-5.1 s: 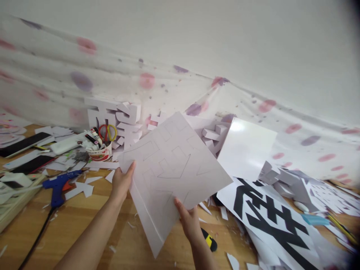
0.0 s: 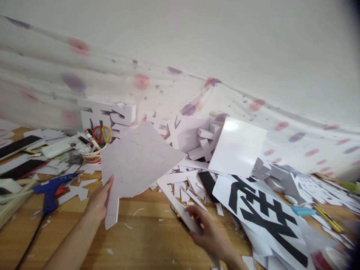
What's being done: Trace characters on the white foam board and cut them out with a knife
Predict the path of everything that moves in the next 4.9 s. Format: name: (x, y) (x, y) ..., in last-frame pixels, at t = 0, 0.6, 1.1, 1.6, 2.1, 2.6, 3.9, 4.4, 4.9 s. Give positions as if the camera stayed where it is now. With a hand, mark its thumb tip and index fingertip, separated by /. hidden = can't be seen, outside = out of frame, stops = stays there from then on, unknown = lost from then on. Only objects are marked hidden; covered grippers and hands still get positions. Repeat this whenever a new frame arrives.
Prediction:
white foam board with traced characters: (137, 161) (137, 168) (138, 176) (131, 215) (124, 215) (129, 214) (128, 218) stops
yellow and black utility knife: (181, 220) (181, 220) (185, 221) (187, 222) (189, 223) (183, 207) (161, 205) stops
long white foam strip offcut: (181, 209) (236, 211) stops
left hand: (115, 179)/(116, 177) (117, 187)/(119, 187) (118, 199)/(124, 203) (142, 160)/(139, 156) (150, 154)/(143, 166) (152, 157)/(144, 169) (151, 159)/(143, 171) stops
right hand: (195, 231)/(186, 211) (198, 193)/(198, 187) (165, 176)/(166, 169) (158, 186)/(156, 179) (180, 212)/(181, 207) (181, 216)/(182, 205) (159, 208)/(159, 206) (158, 209)/(157, 206) (158, 206)/(157, 204)

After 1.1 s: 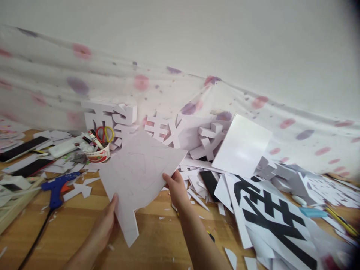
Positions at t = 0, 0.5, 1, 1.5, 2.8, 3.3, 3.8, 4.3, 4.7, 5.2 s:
white foam board with traced characters: (138, 174) (130, 212) (124, 211) (129, 211) (127, 214) stops
yellow and black utility knife: (184, 219) (186, 220) (188, 221) (183, 205) (159, 202) (158, 203) (158, 200) (158, 203) (159, 199) (160, 198)
left hand: (119, 196)/(125, 201) (141, 158)/(139, 155) (149, 152)/(143, 165) (152, 156)/(144, 167) (151, 157)/(142, 169) stops
right hand: (163, 174)/(165, 168) (157, 184)/(155, 176) (180, 211)/(181, 205) (181, 214)/(182, 203) (158, 206)/(158, 203) (157, 206)/(156, 204) (157, 203)/(156, 201) (158, 205)/(156, 203) (158, 202)/(158, 201) (158, 201)/(158, 200)

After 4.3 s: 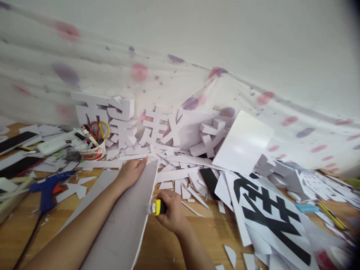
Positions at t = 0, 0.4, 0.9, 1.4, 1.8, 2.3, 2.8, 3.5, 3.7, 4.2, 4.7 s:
yellow and black utility knife: (160, 207) (160, 203) (162, 202) (162, 203) (163, 204) (163, 194) (162, 197) (167, 189) (168, 184) (172, 175) (177, 202)
left hand: (148, 158)/(140, 171) (149, 158)/(140, 171) (149, 159)/(140, 172) (150, 160)/(140, 173) (152, 161)/(141, 174) (152, 163)/(141, 175) (153, 163)/(142, 175) (155, 165)/(144, 178) (156, 166)/(146, 179) (156, 166)/(149, 180) (153, 154)/(143, 166)
right hand: (158, 208)/(157, 205) (158, 204)/(158, 204) (159, 204)/(159, 203) (160, 205)/(159, 202) (160, 203)/(160, 203) (160, 196)/(160, 195) (158, 201)/(159, 198) (164, 191)/(164, 189) (165, 188)/(165, 187) (168, 177)/(170, 178) (171, 202)/(171, 202)

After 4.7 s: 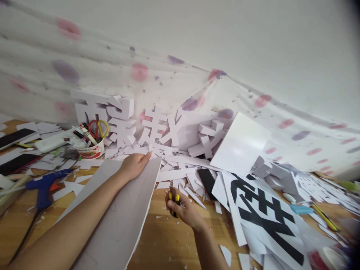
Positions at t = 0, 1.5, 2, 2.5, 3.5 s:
white foam board with traced characters: (118, 216) (137, 168) (114, 158) (139, 152) (135, 159)
yellow and black utility knife: (174, 201) (178, 202) (150, 219) (171, 205) (162, 186)
left hand: (152, 153)/(141, 165) (95, 145)/(105, 141) (150, 178)/(152, 179) (133, 174)/(140, 179) (130, 182)/(129, 193)
right hand: (168, 201)/(168, 201) (182, 183)/(183, 190) (155, 191)/(155, 195) (162, 205)/(161, 203) (159, 184)/(158, 182)

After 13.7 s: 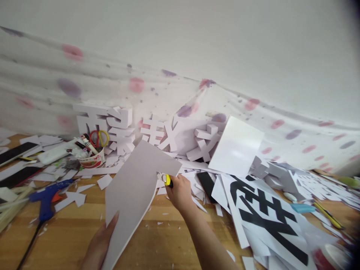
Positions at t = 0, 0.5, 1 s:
white foam board with traced characters: (134, 191) (132, 191) (124, 175)
yellow and black utility knife: (168, 181) (172, 179) (177, 183)
left hand: (120, 214)/(122, 215) (123, 212)/(124, 213) (128, 221)/(123, 218)

